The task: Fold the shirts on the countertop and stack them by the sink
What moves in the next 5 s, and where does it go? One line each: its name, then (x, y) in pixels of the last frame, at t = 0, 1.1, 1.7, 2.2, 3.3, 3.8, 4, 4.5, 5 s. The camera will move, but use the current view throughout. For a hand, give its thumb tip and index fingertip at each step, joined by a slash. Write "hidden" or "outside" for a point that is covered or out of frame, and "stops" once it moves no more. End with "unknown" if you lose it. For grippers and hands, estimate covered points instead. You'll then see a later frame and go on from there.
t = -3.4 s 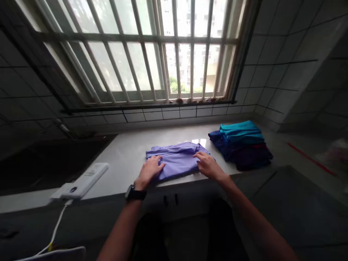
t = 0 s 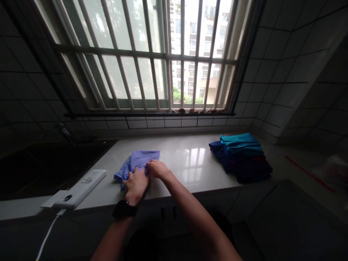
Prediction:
turquoise T-shirt: (241, 144) (241, 144) (241, 144) (241, 144) (206, 151) (189, 154) (186, 158) stops
left hand: (149, 172)/(146, 170) (175, 173)/(175, 174) (174, 173)/(174, 173) (174, 172)/(174, 170) (174, 172)/(174, 172) (176, 172)/(173, 164) (177, 172)/(175, 169) stops
right hand: (150, 170)/(147, 167) (192, 170)/(192, 170) stops

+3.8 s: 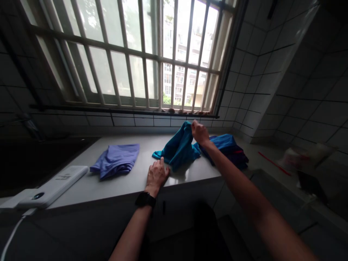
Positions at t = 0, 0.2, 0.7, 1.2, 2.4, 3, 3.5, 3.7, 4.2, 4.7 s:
turquoise T-shirt: (179, 149) (176, 154) (176, 154) (177, 155) (177, 155) (177, 156) (186, 147) (181, 154) (178, 160) (181, 160)
left hand: (166, 167)/(163, 160) (166, 167)/(164, 165) stops
right hand: (191, 127)/(191, 127) (179, 156)/(181, 155) (175, 159)/(179, 159) (171, 162)/(177, 161) (170, 163)/(177, 159) (177, 158)/(175, 159) (199, 109)/(197, 110) (189, 136)/(190, 127) (179, 163)/(180, 165) (186, 130)/(184, 132)

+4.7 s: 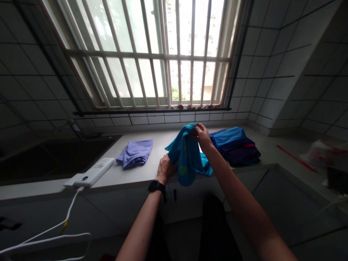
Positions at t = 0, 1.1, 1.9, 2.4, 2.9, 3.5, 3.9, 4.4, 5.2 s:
turquoise T-shirt: (188, 154) hidden (170, 157) (191, 164) (183, 152) (170, 169) stops
right hand: (191, 125)/(189, 127) (169, 155)/(170, 134) (181, 134)/(180, 136) (190, 116)/(189, 116) (202, 112)/(204, 114) (197, 145)/(197, 137) (203, 142)/(202, 142) (186, 153)/(183, 150) (190, 152)/(188, 145)

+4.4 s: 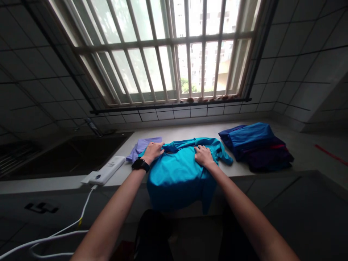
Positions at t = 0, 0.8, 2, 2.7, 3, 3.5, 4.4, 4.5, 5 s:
left hand: (162, 148)/(164, 145) (156, 142)/(158, 140) (180, 158)/(180, 153) (176, 156)/(176, 155) (176, 160)/(178, 158) (144, 146)/(142, 143) (181, 158)/(181, 153) (181, 158)/(181, 152) (180, 157)/(177, 151)
right hand: (197, 153)/(194, 148) (202, 151)/(200, 143) (216, 142)/(217, 139) (197, 153)/(198, 148) (197, 152)/(198, 147) (197, 152)/(198, 148) (197, 151)/(198, 146) stops

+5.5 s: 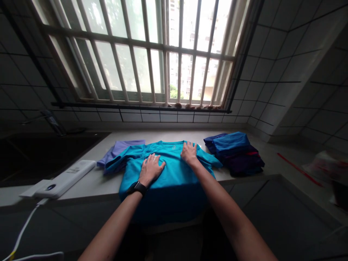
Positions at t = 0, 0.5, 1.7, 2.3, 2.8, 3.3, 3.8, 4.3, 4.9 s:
right hand: (182, 151)/(183, 146) (170, 149)/(172, 142) unknown

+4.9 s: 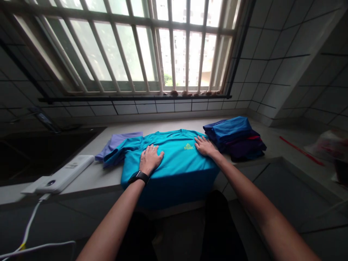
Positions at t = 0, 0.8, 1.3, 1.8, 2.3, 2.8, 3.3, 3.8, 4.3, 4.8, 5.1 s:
left hand: (162, 152)/(158, 146) (162, 154)/(160, 148) (109, 142)/(110, 143) (144, 138)/(137, 140) (154, 158)/(152, 158) (144, 142)/(141, 139) (146, 154)/(141, 153) (147, 154)/(141, 152) (147, 128)/(145, 126) (139, 166)/(140, 164) (145, 154)/(148, 153)
right hand: (195, 144)/(194, 138) (196, 144)/(195, 139) (196, 144)/(195, 139) (196, 144)/(194, 139) (196, 144)/(195, 139) (196, 144)/(195, 139) (199, 143)/(195, 142) (201, 147)/(200, 144) (199, 131)/(196, 128) (208, 161)/(204, 161) (207, 155)/(199, 154)

